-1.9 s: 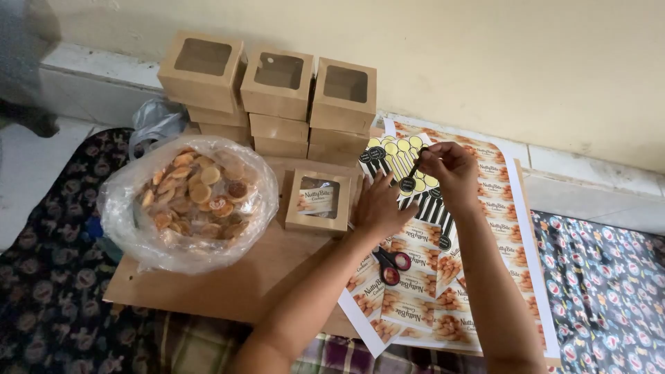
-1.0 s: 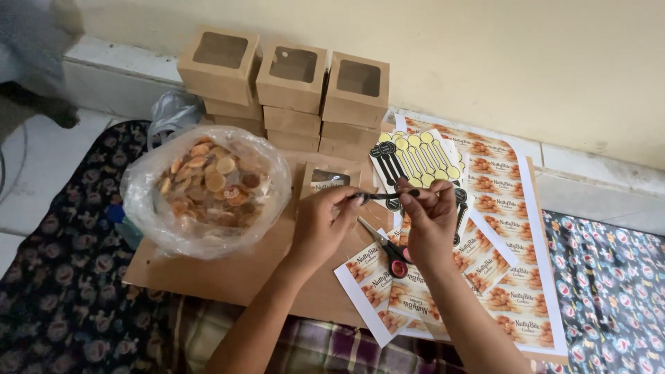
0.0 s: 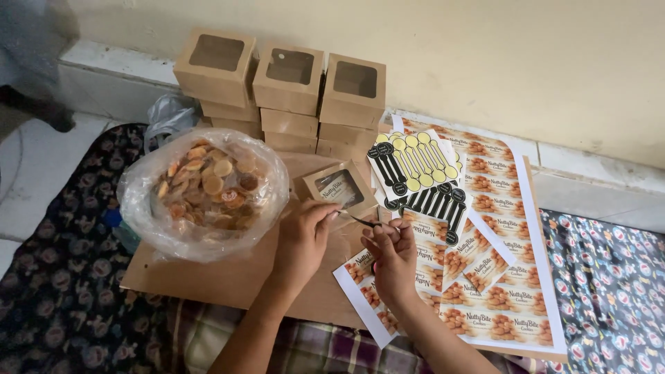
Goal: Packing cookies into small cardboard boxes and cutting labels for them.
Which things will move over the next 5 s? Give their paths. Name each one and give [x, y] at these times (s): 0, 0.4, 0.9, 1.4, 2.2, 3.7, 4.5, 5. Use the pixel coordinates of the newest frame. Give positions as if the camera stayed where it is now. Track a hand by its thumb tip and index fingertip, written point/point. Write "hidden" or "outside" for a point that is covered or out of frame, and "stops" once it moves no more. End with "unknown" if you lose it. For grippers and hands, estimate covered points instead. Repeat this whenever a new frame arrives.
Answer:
black seal sticker: [359, 219] [358, 226] [363, 208] [373, 201] [343, 223] [328, 193] [325, 202] [330, 207]
cardboard window box with NuttyBite label: [339, 191] [344, 190] [341, 186] [340, 187] [338, 185] [336, 170] [331, 172] [337, 175]
left hand: [336, 213]/[344, 207] [335, 219]/[369, 188] [351, 220]/[371, 179] [323, 217]/[334, 200] [339, 215]/[341, 206] [331, 207]/[331, 184] [323, 197]/[330, 189] [325, 198]/[308, 171]
right hand: [379, 229]/[392, 223] [382, 229]/[390, 209] [364, 209]/[367, 210] [377, 195]/[374, 199] [342, 220]/[346, 216] [345, 213]/[366, 204] [345, 192]/[356, 181] [351, 194]/[364, 182]

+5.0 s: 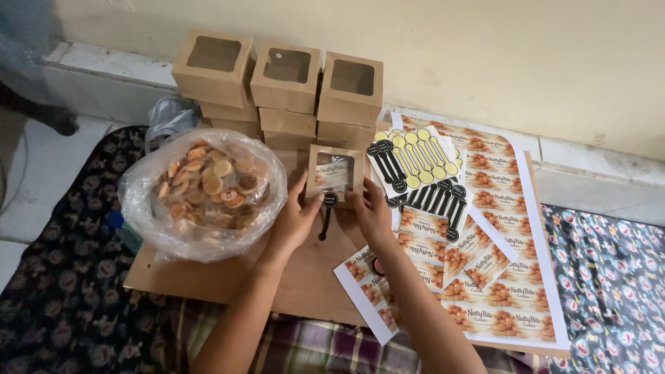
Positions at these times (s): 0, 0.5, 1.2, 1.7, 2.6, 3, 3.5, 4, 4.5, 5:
black seal sticker: [328, 207] [359, 212] [357, 206] [352, 202] [352, 207] [348, 201] [348, 201] [350, 205] [352, 205] [356, 210]
cardboard window box with NuttyBite label: [335, 175] [353, 179] [348, 177] [343, 177] [344, 178] [346, 182] [349, 184] [353, 190] stops
left hand: [323, 198]/[305, 171] [350, 191]/[320, 156] [334, 190]/[302, 158] [328, 183]/[299, 156] [328, 188]/[301, 160] [325, 187]/[304, 163] [327, 184]/[311, 161] [330, 186]/[319, 162] [334, 192]/[319, 162] [340, 198]/[317, 163]
right hand: [349, 193]/[362, 181] [381, 189]/[381, 174] [365, 217]/[371, 194] [374, 230]/[366, 220] [377, 224]/[360, 219] [363, 233]/[355, 225] [356, 224]/[357, 227] [368, 222]/[364, 221] [367, 224]/[366, 217] [391, 213]/[383, 181]

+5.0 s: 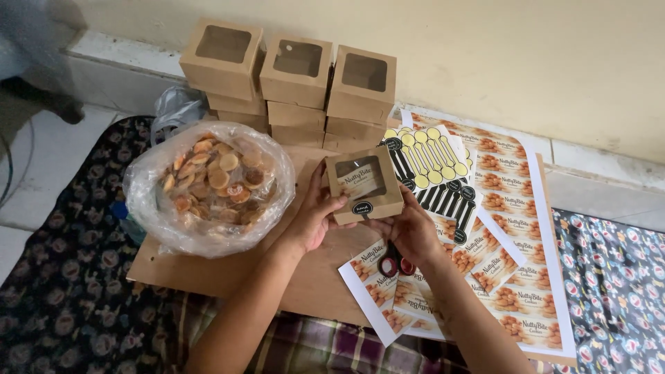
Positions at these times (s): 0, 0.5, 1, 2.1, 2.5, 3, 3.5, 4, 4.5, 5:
black seal sticker: [363, 209] [365, 220] hidden [357, 212] [355, 215] [358, 217] [373, 218] [421, 193] [428, 174] [406, 151]
cardboard window box with NuttyBite label: [364, 184] [364, 190] [361, 189] [358, 184] [356, 188] [360, 190] [378, 187] [430, 173] [435, 157] [415, 135]
black and yellow sticker sheets: [431, 173] [431, 173] [431, 173] [428, 170] [449, 174] [461, 181] [495, 191] stops
left hand: [347, 197]/[325, 159] [351, 208]/[327, 160] [365, 223]/[325, 158] [362, 205]/[318, 160] [360, 208]/[317, 164] [362, 210]/[323, 163] [383, 210]/[339, 159] [416, 191]/[400, 159] [418, 184]/[407, 153] [418, 165]/[402, 140]
right hand: [398, 213]/[391, 179] [364, 231]/[397, 163] [361, 209]/[388, 167] [438, 161]/[474, 160] [461, 158]/[497, 146] [484, 156]/[526, 143] [373, 218]/[412, 151] [433, 177]/[458, 153] [449, 154]/[464, 146] [430, 131]/[437, 134]

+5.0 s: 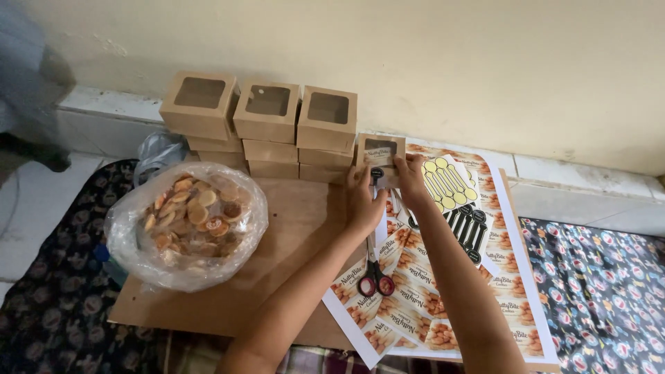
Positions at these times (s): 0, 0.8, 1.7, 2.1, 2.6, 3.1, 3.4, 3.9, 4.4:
cardboard window box with NuttyBite label: [380, 159] [375, 162] [368, 164] stops
plain cardboard window box: [327, 118] [327, 118] [328, 117] [327, 122] [325, 145] [329, 212] [325, 215] [328, 221] [335, 223]
red and black scissors: [373, 273] [373, 273] [373, 273] [373, 273] [373, 273] [373, 273] [378, 274] [392, 260] [389, 265]
left hand: [385, 187]/[369, 165] [394, 212]/[382, 186] [324, 150]/[290, 138] [328, 153]/[300, 139] [326, 166]/[290, 153] [319, 228]/[297, 208] [315, 231]/[292, 213] [315, 234]/[293, 215] [323, 240]/[297, 213]
right hand: [397, 154]/[405, 156] [388, 161]/[400, 155] [352, 101]/[366, 88] [339, 110]/[350, 102] [352, 158]/[360, 136] [363, 240]/[368, 224] [356, 244]/[365, 217] [385, 229]/[386, 209] [383, 211]/[377, 202]

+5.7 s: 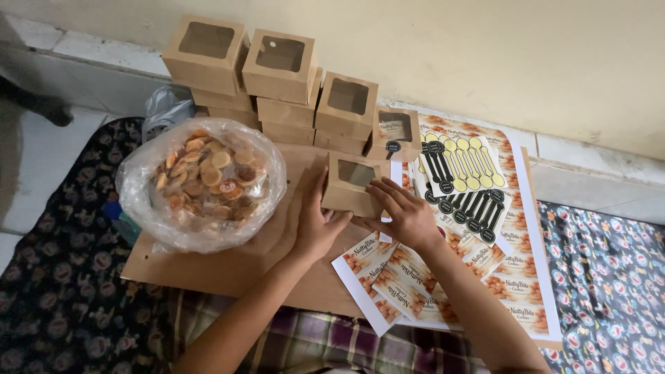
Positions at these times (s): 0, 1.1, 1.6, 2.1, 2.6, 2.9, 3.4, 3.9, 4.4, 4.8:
plain cardboard window box: [354, 185] [357, 192] [360, 196] [363, 199] [365, 198] [366, 196] [366, 185] [365, 183] [359, 179] [359, 173]
left hand: [352, 214]/[325, 167] [350, 226]/[325, 162] [359, 228]/[326, 163] [356, 224]/[321, 170] [360, 233]/[330, 175] [337, 192]/[323, 149] [348, 192]/[341, 162] [335, 176]/[332, 154] [331, 168]/[312, 136] [325, 163]/[317, 156]
right hand: [362, 214]/[367, 186] [363, 223]/[367, 201] [367, 228]/[376, 199] [372, 226]/[381, 194] [384, 200]/[391, 163] [385, 200]/[402, 147] [388, 197]/[389, 174] [393, 185]/[391, 159] [400, 168]/[397, 160] [406, 162]/[403, 161]

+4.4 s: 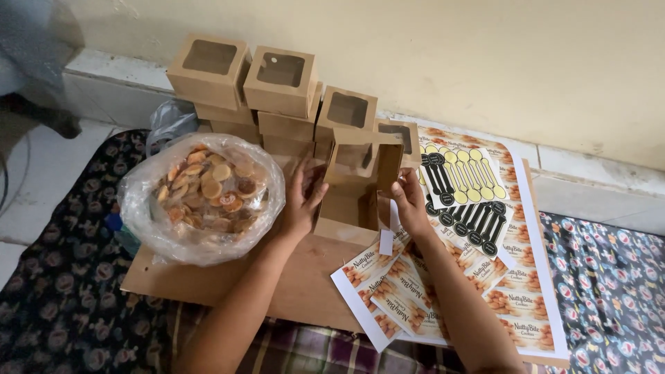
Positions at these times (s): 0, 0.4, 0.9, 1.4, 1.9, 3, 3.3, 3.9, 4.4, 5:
plain cardboard window box: [355, 194] [355, 188] [352, 188] [353, 184] [345, 181] stops
left hand: [328, 184]/[311, 153] [323, 179]/[315, 172] [312, 180]/[315, 175] [326, 198]/[321, 156] [331, 199]/[328, 160] [333, 262]/[335, 212] [227, 216]/[242, 197] [217, 201]/[213, 173] [211, 189]/[215, 173] [207, 188]/[201, 169]
right hand: [396, 184]/[394, 176] [402, 177]/[400, 176] [398, 180]/[397, 175] [367, 206]/[392, 168] [368, 203]/[387, 167] [379, 206]/[373, 192] [277, 214]/[268, 207] [246, 187]/[248, 175] [259, 206]/[240, 178] [245, 200]/[233, 179]

